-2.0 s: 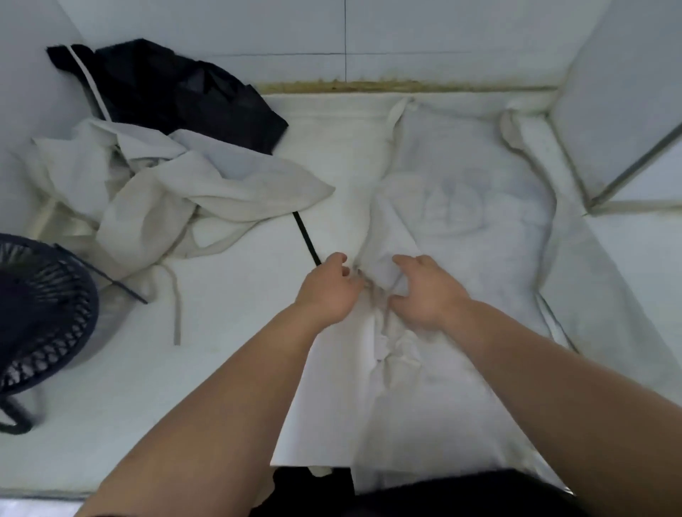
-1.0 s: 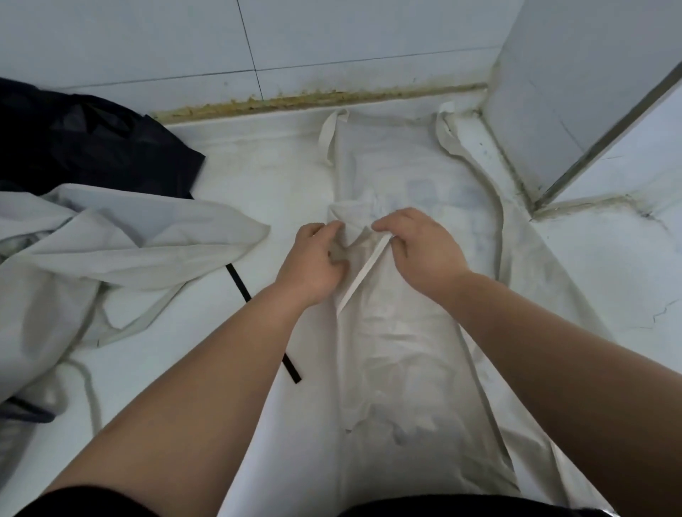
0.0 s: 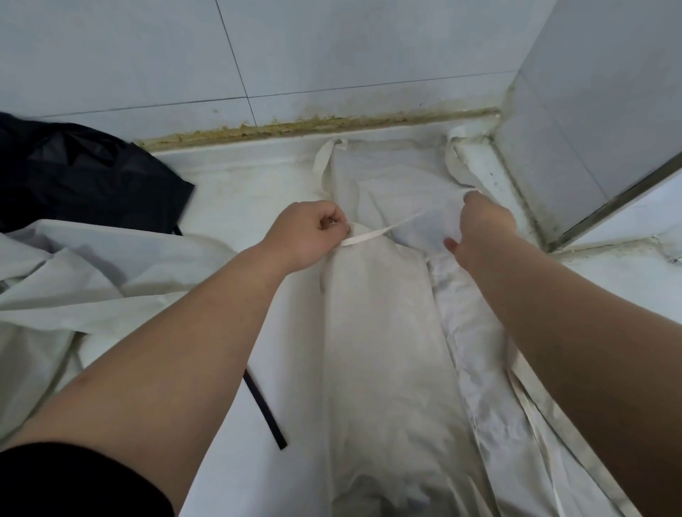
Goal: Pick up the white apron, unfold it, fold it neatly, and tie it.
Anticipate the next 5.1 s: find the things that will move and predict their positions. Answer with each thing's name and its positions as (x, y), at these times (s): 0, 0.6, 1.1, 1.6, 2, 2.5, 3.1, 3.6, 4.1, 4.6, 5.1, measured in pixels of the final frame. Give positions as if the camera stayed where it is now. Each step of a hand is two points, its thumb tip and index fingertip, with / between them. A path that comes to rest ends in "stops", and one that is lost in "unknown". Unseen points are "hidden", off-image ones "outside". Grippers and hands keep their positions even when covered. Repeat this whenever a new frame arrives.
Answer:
white apron with utensil print: (426, 309) (426, 309) (427, 309) (421, 305) (417, 306) (429, 325) (431, 354) (435, 386) (446, 420) (440, 469) (437, 471)
left hand: (346, 224)/(347, 232) (318, 237)/(335, 221) (331, 225)/(346, 225) (317, 208)/(314, 207) (310, 226)/(316, 199) (330, 318)/(323, 275) (307, 418)/(313, 425) (330, 498)/(298, 493) outside/(316, 508) outside outside
right hand: (456, 194)/(489, 199) (393, 251)/(405, 260) (395, 254)/(414, 264) (390, 253)/(408, 261) (393, 254)/(407, 259) (397, 325)/(408, 281) (392, 464)/(396, 360) (395, 476)/(451, 408) outside/(459, 472) outside outside

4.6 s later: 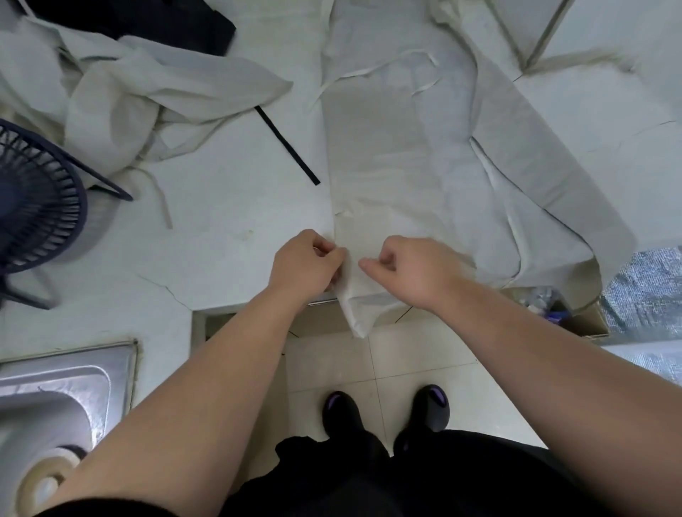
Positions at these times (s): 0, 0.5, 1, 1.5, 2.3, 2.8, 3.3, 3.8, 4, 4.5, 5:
white apron with utensil print: (432, 149) (429, 152) (452, 157) (457, 165) (435, 151) (420, 144) (416, 142) (420, 154) (425, 155) (440, 155) (493, 149)
left hand: (343, 246)/(334, 251) (360, 282)/(334, 279) (366, 290)/(345, 291) (339, 303)/(341, 303) (311, 265)/(311, 256) (338, 210)/(334, 215) (348, 212)/(342, 215) (310, 252)/(306, 211) (354, 271)/(336, 239) (408, 265)/(403, 253) (433, 175)/(438, 203)
right hand: (364, 255)/(383, 256) (399, 243)/(396, 226) (414, 266)/(418, 222) (400, 278)/(413, 221) (371, 230)/(370, 214) (343, 255)/(354, 219) (340, 267)/(347, 220) (400, 237)/(406, 207) (393, 283)/(399, 228) (507, 247)/(511, 250) (478, 122)/(493, 143)

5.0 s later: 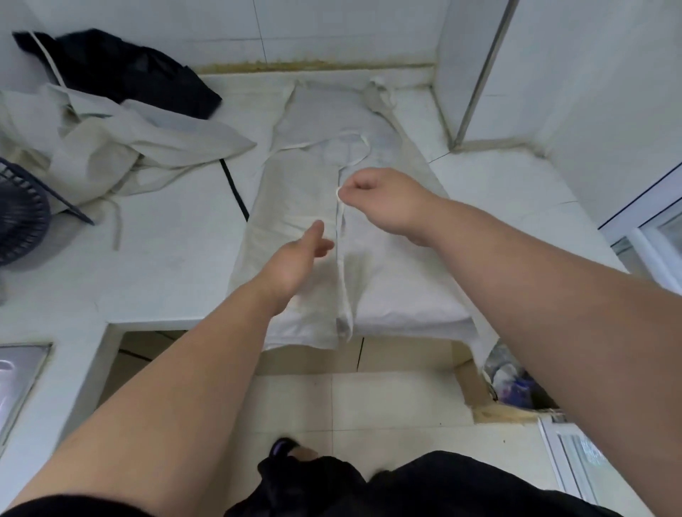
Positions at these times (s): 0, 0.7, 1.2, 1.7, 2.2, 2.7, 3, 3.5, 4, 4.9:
white apron with utensil print: (352, 208) (340, 194) (323, 190) (320, 194) (319, 196) (305, 219) (310, 221) (297, 219) (308, 218) (332, 231)
left hand: (320, 225)/(336, 249) (260, 116)/(264, 118) (330, 219)/(329, 205) (334, 178)/(328, 198) (326, 195)/(308, 184) (337, 287)/(335, 294) (325, 267)/(330, 264) (298, 264)/(309, 222) (375, 244)/(384, 243) (338, 273)/(329, 265)
right hand: (340, 186)/(348, 203) (376, 210)/(393, 191) (343, 153)/(343, 162) (335, 178)/(331, 174) (373, 254)/(385, 260) (375, 288)/(374, 300) (351, 312)/(360, 306) (350, 317)/(361, 298) (417, 335)/(412, 347) (413, 350)/(436, 344)

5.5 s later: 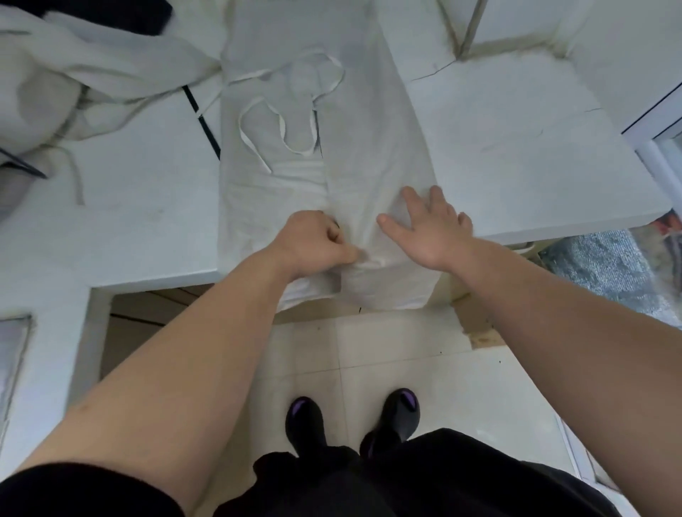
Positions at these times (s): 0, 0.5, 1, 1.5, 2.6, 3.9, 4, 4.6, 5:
white apron with utensil print: (322, 144) (323, 147) (324, 148) (319, 137) (316, 106) (315, 117) (310, 119) stops
left hand: (354, 256)/(337, 260) (354, 252)/(328, 235) (325, 238)/(314, 224) (264, 160)/(258, 147) (231, 59)/(232, 46) (309, 128)/(300, 95) (295, 125)/(293, 94) (319, 218)/(288, 181) (279, 220)/(249, 188)
right hand: (378, 216)/(403, 186) (381, 242)/(402, 195) (381, 231)/(399, 195) (358, 150)/(374, 123) (335, 53)/(344, 59) (337, 89)/(343, 69) (341, 99)/(345, 80) (344, 203)/(373, 164) (366, 200)/(383, 169)

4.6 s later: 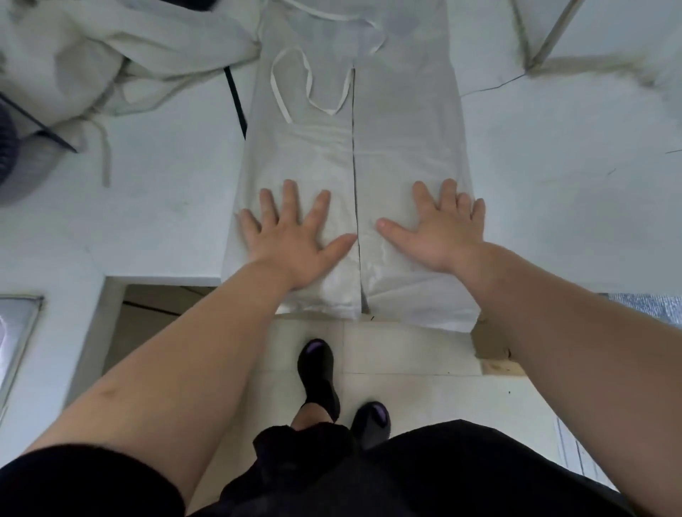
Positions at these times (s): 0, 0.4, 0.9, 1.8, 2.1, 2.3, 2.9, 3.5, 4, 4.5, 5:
white apron with utensil print: (354, 133) (357, 129) (356, 128) (355, 150) (351, 148) (350, 139) (349, 118) (347, 113) (350, 113) (349, 111) (348, 97)
left hand: (351, 234)/(324, 188) (308, 230)/(282, 190) (317, 244)/(299, 205) (235, 269)/(223, 266) (206, 267)/(239, 258) (224, 261)/(240, 254) (223, 230)/(217, 264) (220, 214)/(214, 242) (232, 231)/(202, 224) (237, 228)/(238, 225) (197, 228)/(231, 221)
right hand: (381, 222)/(417, 181) (406, 222)/(428, 188) (403, 228)/(428, 199) (465, 275)/(470, 242) (506, 274)/(474, 259) (469, 268)/(468, 262) (455, 240)/(476, 253) (443, 227)/(450, 255) (455, 236)/(499, 219) (455, 258)/(468, 252) (489, 246)/(461, 236)

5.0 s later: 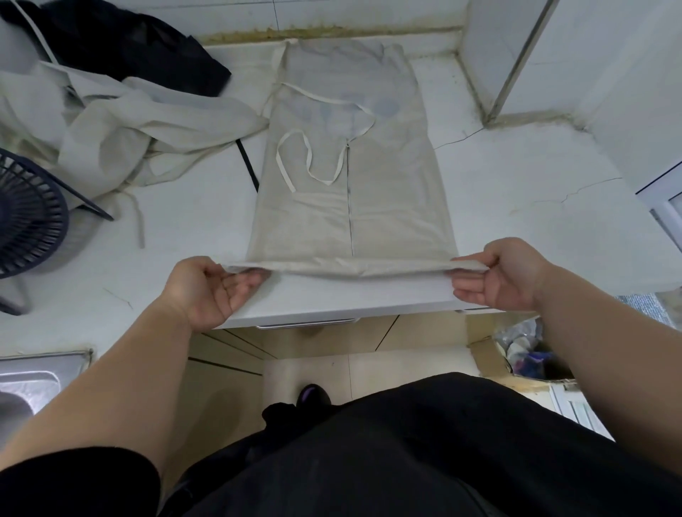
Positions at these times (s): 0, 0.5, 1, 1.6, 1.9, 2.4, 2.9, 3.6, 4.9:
white apron with utensil print: (350, 162) (348, 158) (346, 156) (335, 143) (334, 149) (341, 146) (340, 146) (343, 155) (338, 155)
left hand: (229, 276)/(257, 268) (255, 254)/(251, 274) (348, 276)/(343, 238) (281, 229)/(267, 241) (272, 227)/(271, 224) (318, 231)/(321, 207) (290, 224)/(285, 214) (315, 186)/(309, 185) (234, 157)/(223, 151)
right hand: (476, 268)/(452, 262) (449, 255)/(459, 274) (361, 266)/(367, 239) (382, 255)/(384, 232) (400, 228)/(425, 230) (346, 238)/(359, 205) (383, 214)/(390, 199) (369, 147)/(359, 128) (438, 150)/(460, 134)

